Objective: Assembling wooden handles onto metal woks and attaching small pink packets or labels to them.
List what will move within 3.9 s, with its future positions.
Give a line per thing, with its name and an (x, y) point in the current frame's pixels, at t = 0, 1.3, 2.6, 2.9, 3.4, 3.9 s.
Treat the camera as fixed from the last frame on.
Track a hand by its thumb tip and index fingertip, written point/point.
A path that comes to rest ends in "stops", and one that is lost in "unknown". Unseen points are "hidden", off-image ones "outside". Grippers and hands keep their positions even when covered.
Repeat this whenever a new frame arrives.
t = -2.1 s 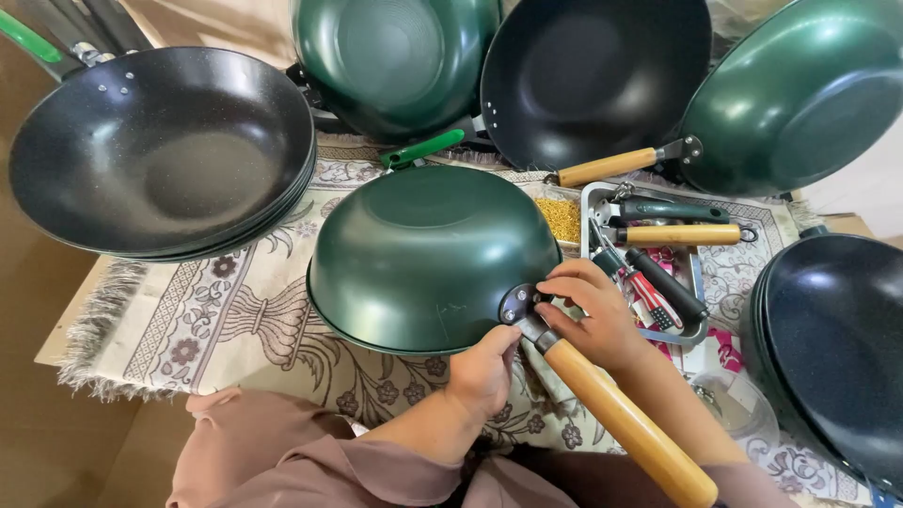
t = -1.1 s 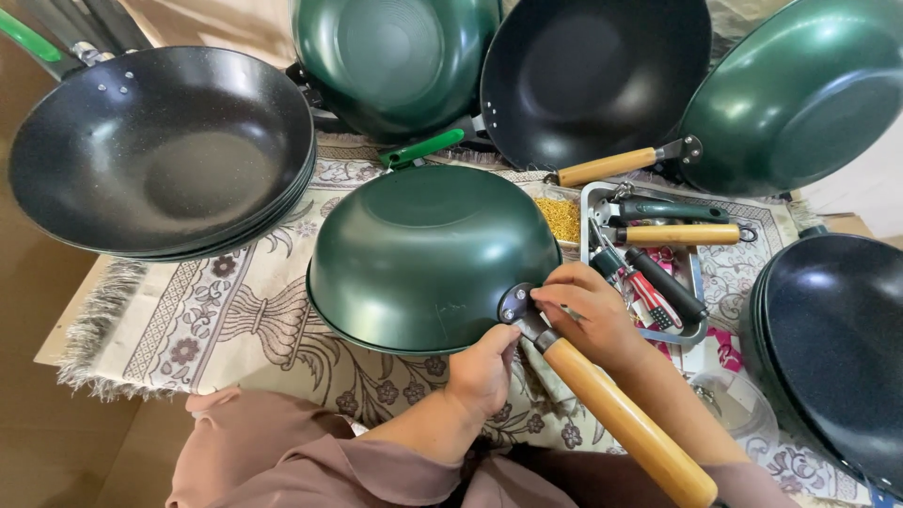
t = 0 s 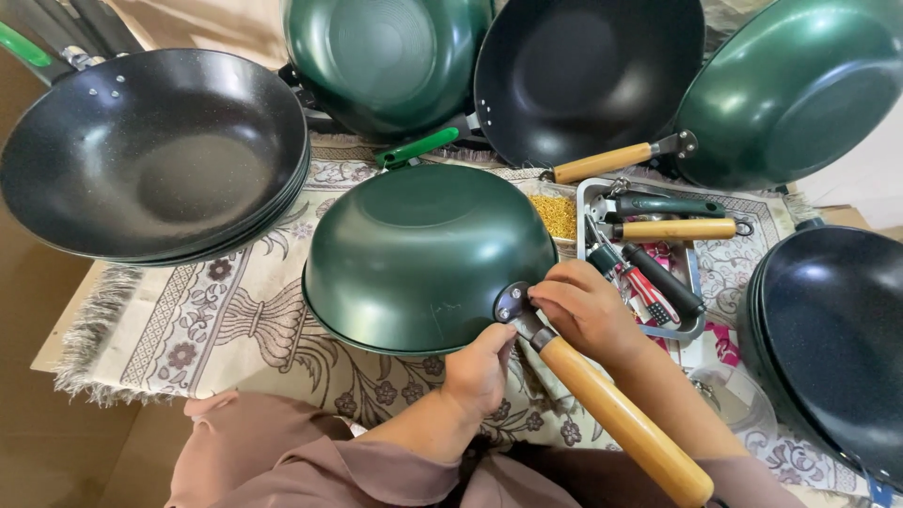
right hand: (540, 298)/(531, 292) (531, 294)/(528, 288) (538, 300)/(528, 297) (532, 297)/(530, 291) (534, 293)/(534, 288) (548, 305)/(549, 287)

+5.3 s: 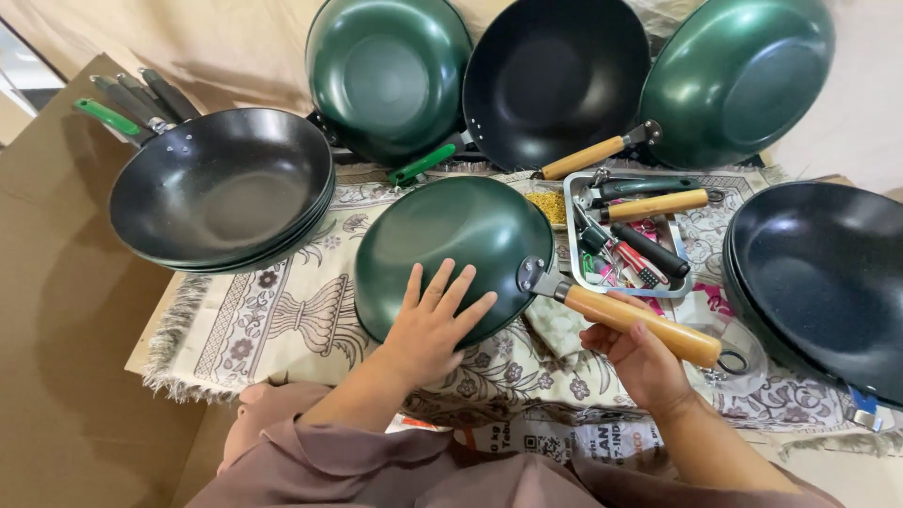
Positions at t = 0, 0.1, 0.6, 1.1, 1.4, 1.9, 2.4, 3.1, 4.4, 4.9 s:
green wok with black speckled interior and wooden handle: (454, 261) (450, 268) (447, 255) (446, 257) (442, 256) (440, 256) (441, 255) (440, 256) (432, 255) (425, 248)
left hand: (452, 341)/(491, 294) (458, 348)/(499, 302) (473, 336)/(494, 294) (474, 319)/(498, 300) (472, 319)/(495, 301) (472, 318)/(493, 303) (473, 316)/(494, 304) (473, 316)/(493, 305) (457, 310)/(476, 292) (395, 291)/(394, 250)
right hand: (646, 325)/(617, 291) (648, 323)/(614, 294) (564, 358)/(566, 366) (527, 286)/(533, 284) (529, 286)/(537, 283) (525, 289)/(533, 285) (536, 278)/(539, 271) (544, 281)/(545, 270) (566, 322)/(572, 276) (584, 311)/(600, 293)

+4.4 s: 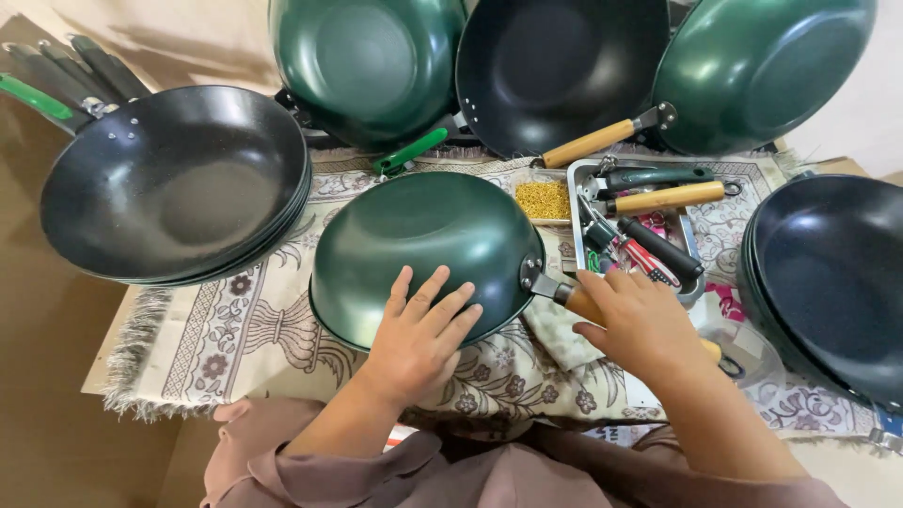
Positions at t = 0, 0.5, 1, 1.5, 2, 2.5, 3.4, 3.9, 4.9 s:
green wok with black speckled interior and wooden handle: (427, 260) (418, 248) (404, 285) (402, 256) (413, 256) (415, 297) (408, 292) (405, 294) (399, 292)
left hand: (458, 325)/(480, 306) (386, 306)/(384, 266) (306, 281)/(294, 255) (254, 250)/(250, 261) (282, 247)/(262, 216) (332, 261)/(314, 234) (480, 411)/(487, 359) (482, 399)/(495, 365) (492, 385)/(497, 352)
right hand: (577, 327)/(584, 276) (596, 315)/(614, 295) (611, 349)/(620, 320) (614, 341)/(616, 304) (601, 338)/(608, 313) (581, 355)/(586, 335) (567, 364)/(575, 347) (644, 281)/(649, 272) (663, 268)/(666, 243)

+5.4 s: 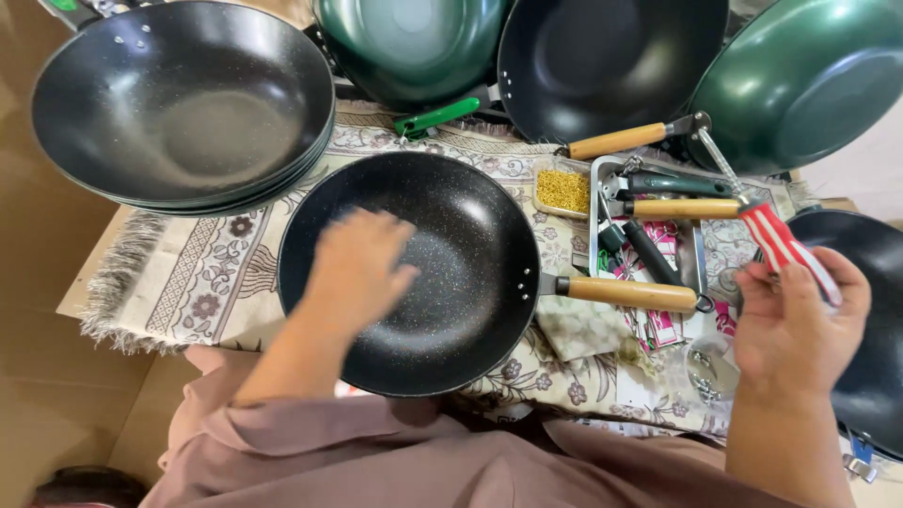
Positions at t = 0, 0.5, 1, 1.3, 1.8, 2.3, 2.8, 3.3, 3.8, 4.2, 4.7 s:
green wok with black speckled interior and wooden handle: (409, 272) (415, 286) (436, 323) (458, 334) (503, 339) (512, 344) (535, 348) stops
red and white flag-pattern screwdriver: (769, 233) (798, 235) (680, 258) (649, 258) (591, 276) (641, 241) (528, 274) (518, 287) stops
left hand: (410, 272)/(405, 226) (293, 284)/(293, 252) (314, 278)/(304, 266) (344, 269)/(345, 235) (378, 286)/(363, 284) (423, 250)/(419, 229) (439, 270)/(442, 243) (440, 275)/(448, 240) (441, 276)/(451, 244) (438, 271)/(453, 251) (438, 276)/(459, 252)
right hand: (797, 272)/(827, 255) (843, 281)/(875, 259) (727, 286)/(746, 257) (692, 280)/(706, 254) (608, 310)/(620, 287) (672, 269)/(664, 244) (539, 307)/(542, 271) (531, 304)/(534, 284) (528, 305)/(530, 285) (529, 306)/(531, 285) (533, 314)/(533, 293)

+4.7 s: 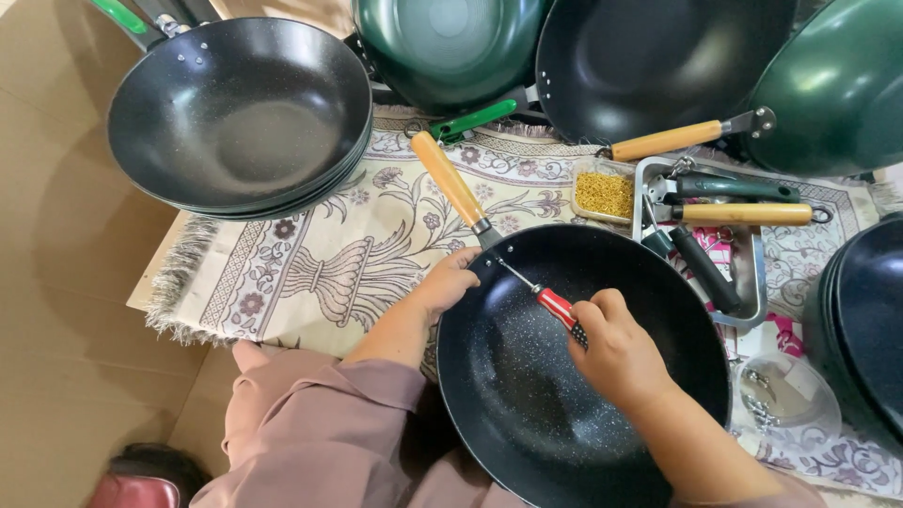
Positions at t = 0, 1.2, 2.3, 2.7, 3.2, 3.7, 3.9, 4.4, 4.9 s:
left hand: (478, 288)/(499, 265) (475, 293)/(502, 269) (472, 281)/(483, 264) (470, 282)/(483, 263) (469, 282)/(483, 264) (469, 282)/(484, 265) (470, 283)/(484, 265) (473, 276)/(479, 260) (481, 280)/(495, 258)
right hand: (576, 331)/(576, 310) (564, 327)/(570, 306) (563, 328)/(565, 303) (571, 332)/(568, 314) (565, 325)/(558, 309) (554, 331)/(561, 314) (555, 324)/(557, 319) (561, 342)/(555, 300) (582, 329)/(582, 292)

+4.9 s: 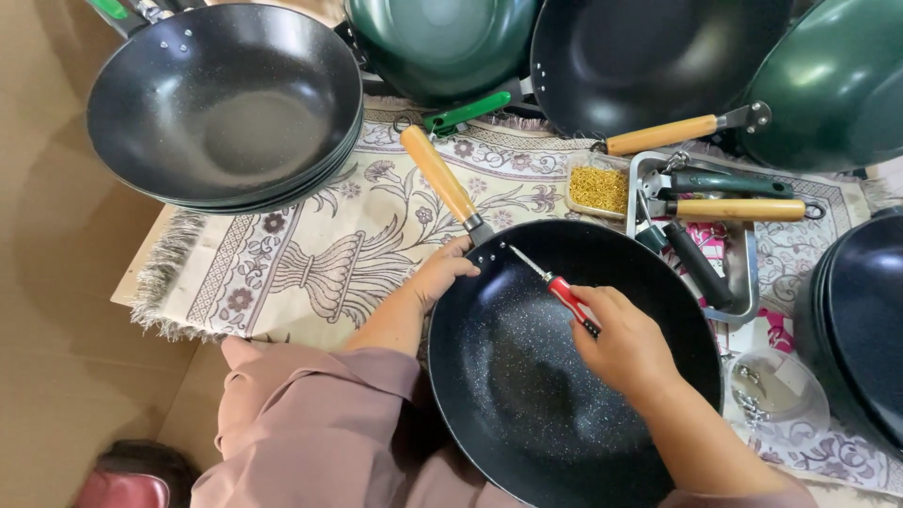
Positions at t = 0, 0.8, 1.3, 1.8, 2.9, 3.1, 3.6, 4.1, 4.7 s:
green wok with black speckled interior and wooden handle: (574, 367) (576, 368) (576, 367) (575, 368) (570, 368) (562, 367) (545, 362) (555, 356) (554, 348)
red and white flag-pattern screwdriver: (562, 292) (554, 293) (551, 291) (550, 292) (563, 293) (619, 282) (697, 265) (687, 265) (686, 264)
left hand: (475, 274)/(489, 252) (473, 281)/(486, 250) (469, 284)/(482, 251) (467, 285)/(481, 250) (468, 285)/(486, 251) (463, 284)/(481, 254) (459, 265)/(459, 240) (426, 302)/(430, 258) (416, 335)/(422, 273)
right hand: (577, 323)/(577, 286) (568, 326)/(564, 291) (568, 317)/(562, 299) (558, 318)/(555, 301) (571, 316)/(575, 293) (627, 308)/(633, 283) (694, 288)/(703, 270) (703, 284)/(713, 268) (681, 346)/(696, 316)

